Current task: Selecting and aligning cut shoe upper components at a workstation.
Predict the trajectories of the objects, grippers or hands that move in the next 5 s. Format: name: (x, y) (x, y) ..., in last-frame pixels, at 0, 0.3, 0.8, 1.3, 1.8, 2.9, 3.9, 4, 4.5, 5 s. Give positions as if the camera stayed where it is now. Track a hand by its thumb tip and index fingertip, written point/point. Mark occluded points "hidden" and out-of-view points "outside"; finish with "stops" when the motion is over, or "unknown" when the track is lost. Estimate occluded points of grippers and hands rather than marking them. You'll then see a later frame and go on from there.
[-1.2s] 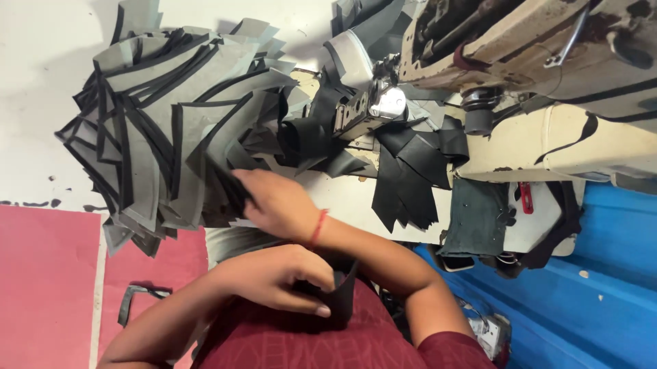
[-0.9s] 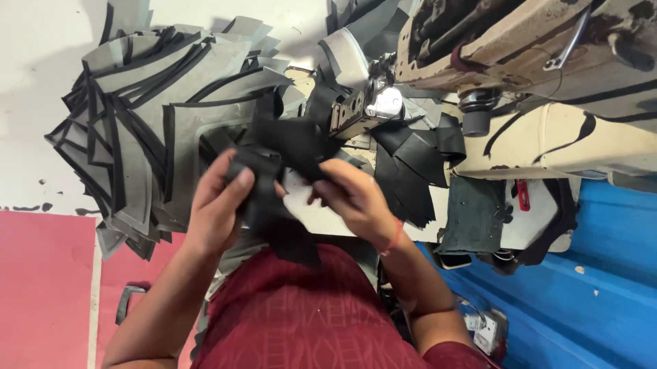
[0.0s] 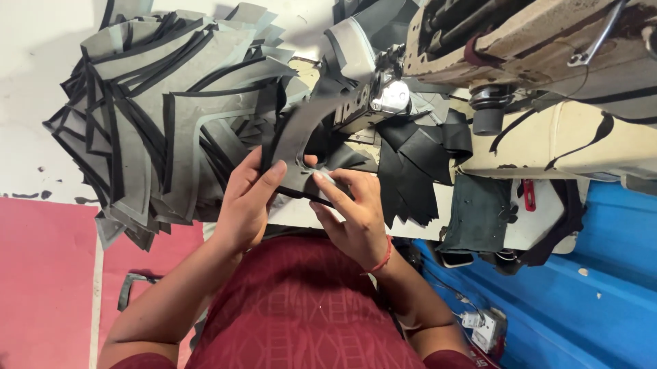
grey L-shaped shoe upper piece: (293, 144) (301, 136) (322, 173) (353, 171) (363, 151) (372, 99) (363, 34) stops
black leather shoe upper piece: (271, 149) (277, 146) (304, 185) (330, 187) (350, 111) (353, 81) (342, 32) stops
grey L-shaped shoe upper piece: (185, 121) (185, 121) (185, 121) (185, 121) (185, 121) (185, 121) (185, 121) (185, 121) (185, 121) (314, 122)
black leather shoe upper piece: (315, 111) (315, 111) (315, 111) (315, 111) (315, 111) (315, 111) (315, 111) (314, 129) (350, 275) (309, 248)
left hand: (282, 167)/(298, 150) (285, 167)/(296, 148) (315, 123)/(333, 117) (367, 121)/(367, 99) (365, 130)/(376, 112) (345, 132)/(342, 129) (291, 161)/(284, 145) (298, 169)/(282, 149) (332, 287)/(339, 275) (296, 265)/(311, 269)
right hand: (314, 205)/(315, 176) (320, 183)/(319, 163) (346, 213)/(339, 213) (363, 217)/(358, 222) (378, 198)/(374, 207) (391, 110)/(381, 125) (333, 169)/(338, 155) (325, 157)/(334, 141) (223, 166)/(210, 141) (301, 173)/(324, 125)

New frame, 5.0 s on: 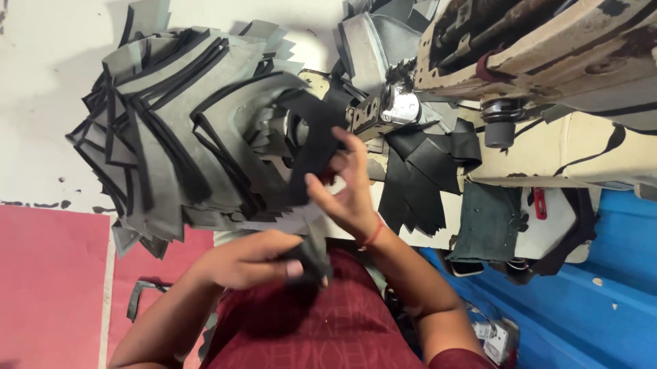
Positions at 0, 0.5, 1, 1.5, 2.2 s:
grey L-shaped shoe upper piece: (316, 133) (279, 197) (308, 172) (305, 144) (350, 190)
black leather shoe upper piece: (309, 259) (283, 156) (303, 160) (305, 156) (408, 187)
left hand: (298, 275)/(313, 279) (272, 167)/(286, 155) (277, 170)/(300, 153) (289, 172)/(286, 135) (371, 143)/(374, 118)
right hand: (303, 184)/(326, 137) (366, 196)/(360, 182) (327, 210)/(323, 188) (324, 186)/(327, 164) (362, 226)/(359, 231)

